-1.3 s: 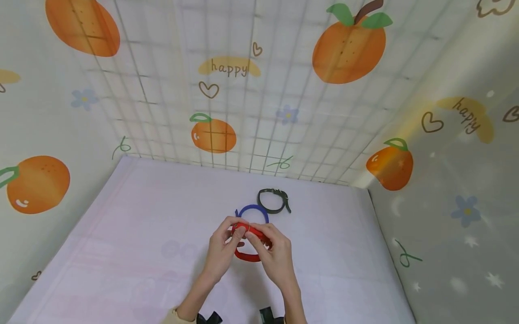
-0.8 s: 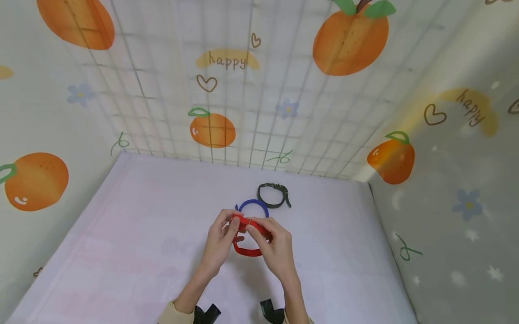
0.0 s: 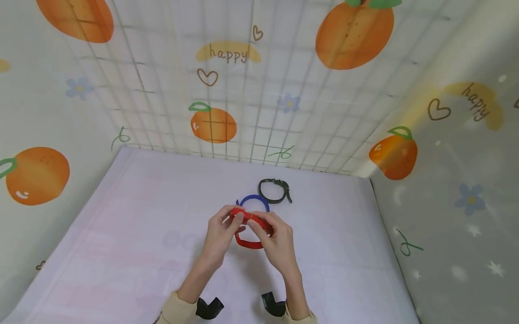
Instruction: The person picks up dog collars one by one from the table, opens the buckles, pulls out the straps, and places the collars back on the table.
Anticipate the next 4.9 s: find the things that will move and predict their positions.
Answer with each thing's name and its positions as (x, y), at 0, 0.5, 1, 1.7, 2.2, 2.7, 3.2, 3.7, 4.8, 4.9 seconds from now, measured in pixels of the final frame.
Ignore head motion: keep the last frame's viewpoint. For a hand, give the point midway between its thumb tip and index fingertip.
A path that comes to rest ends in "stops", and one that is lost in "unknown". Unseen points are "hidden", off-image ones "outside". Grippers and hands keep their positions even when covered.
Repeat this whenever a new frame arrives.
red dog collar: (251, 228) (251, 229) (250, 230) (250, 232) (250, 232) (249, 234) (254, 236) (254, 237) (249, 240) (249, 240)
left hand: (262, 210) (266, 212) (262, 209) (261, 212) (263, 215) (266, 218) (274, 224) (274, 226) (268, 221) (267, 222)

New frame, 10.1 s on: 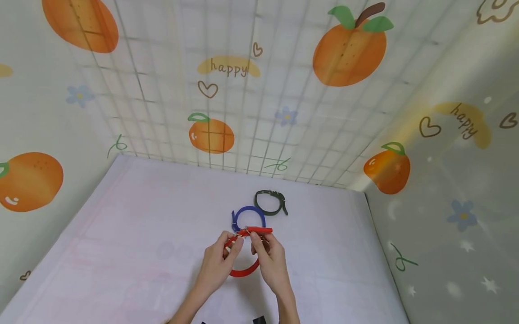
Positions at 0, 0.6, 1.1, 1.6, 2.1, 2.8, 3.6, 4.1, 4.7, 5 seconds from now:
red dog collar: (242, 253) (242, 254) (242, 254) (243, 253) (243, 255) (242, 254) (242, 256) (240, 258) (240, 261) (241, 269)
left hand: (259, 239) (259, 238) (258, 239) (259, 236) (259, 237) (259, 233) (258, 236) (257, 236) (253, 240) (239, 236)
right hand: (267, 231) (266, 230) (266, 230) (268, 230) (267, 230) (267, 231) (266, 230) (265, 231) (271, 228) (288, 225)

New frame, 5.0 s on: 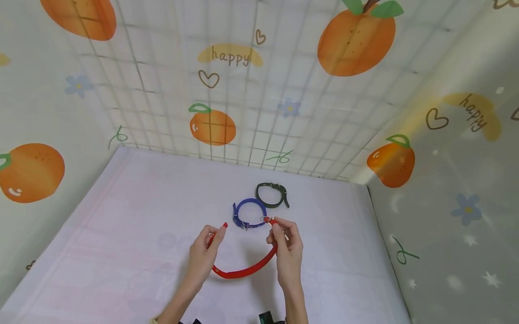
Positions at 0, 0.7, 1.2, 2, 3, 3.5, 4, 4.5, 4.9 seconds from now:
red dog collar: (242, 262) (242, 254) (239, 243) (239, 254) (239, 258) stops
left hand: (241, 230) (200, 221) (195, 222) (198, 237) (194, 245) (193, 245) (196, 239) (217, 221) (237, 211)
right hand: (290, 219) (325, 222) (332, 226) (323, 250) (321, 257) (322, 257) (324, 253) (316, 237) (298, 221)

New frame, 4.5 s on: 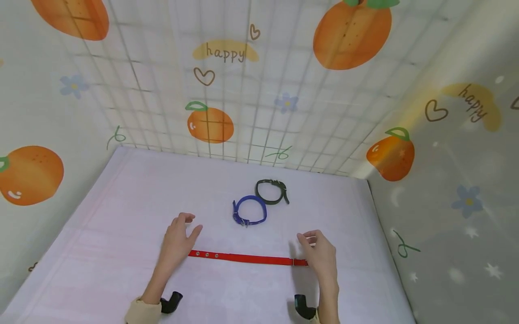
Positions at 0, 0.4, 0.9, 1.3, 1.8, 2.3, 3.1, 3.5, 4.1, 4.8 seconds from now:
blue dog collar: (250, 211) (250, 211) (250, 211) (250, 211) (251, 213) (253, 213) (252, 218) (251, 220) (246, 224) (247, 230)
left hand: (217, 220) (237, 209) (252, 204) (253, 204) (254, 205) (253, 207) (254, 208) (254, 213) (255, 212) (260, 216)
right hand: (316, 233) (298, 218) (284, 208) (280, 210) (282, 213) (283, 216) (280, 222) (278, 226) (278, 217) (261, 217)

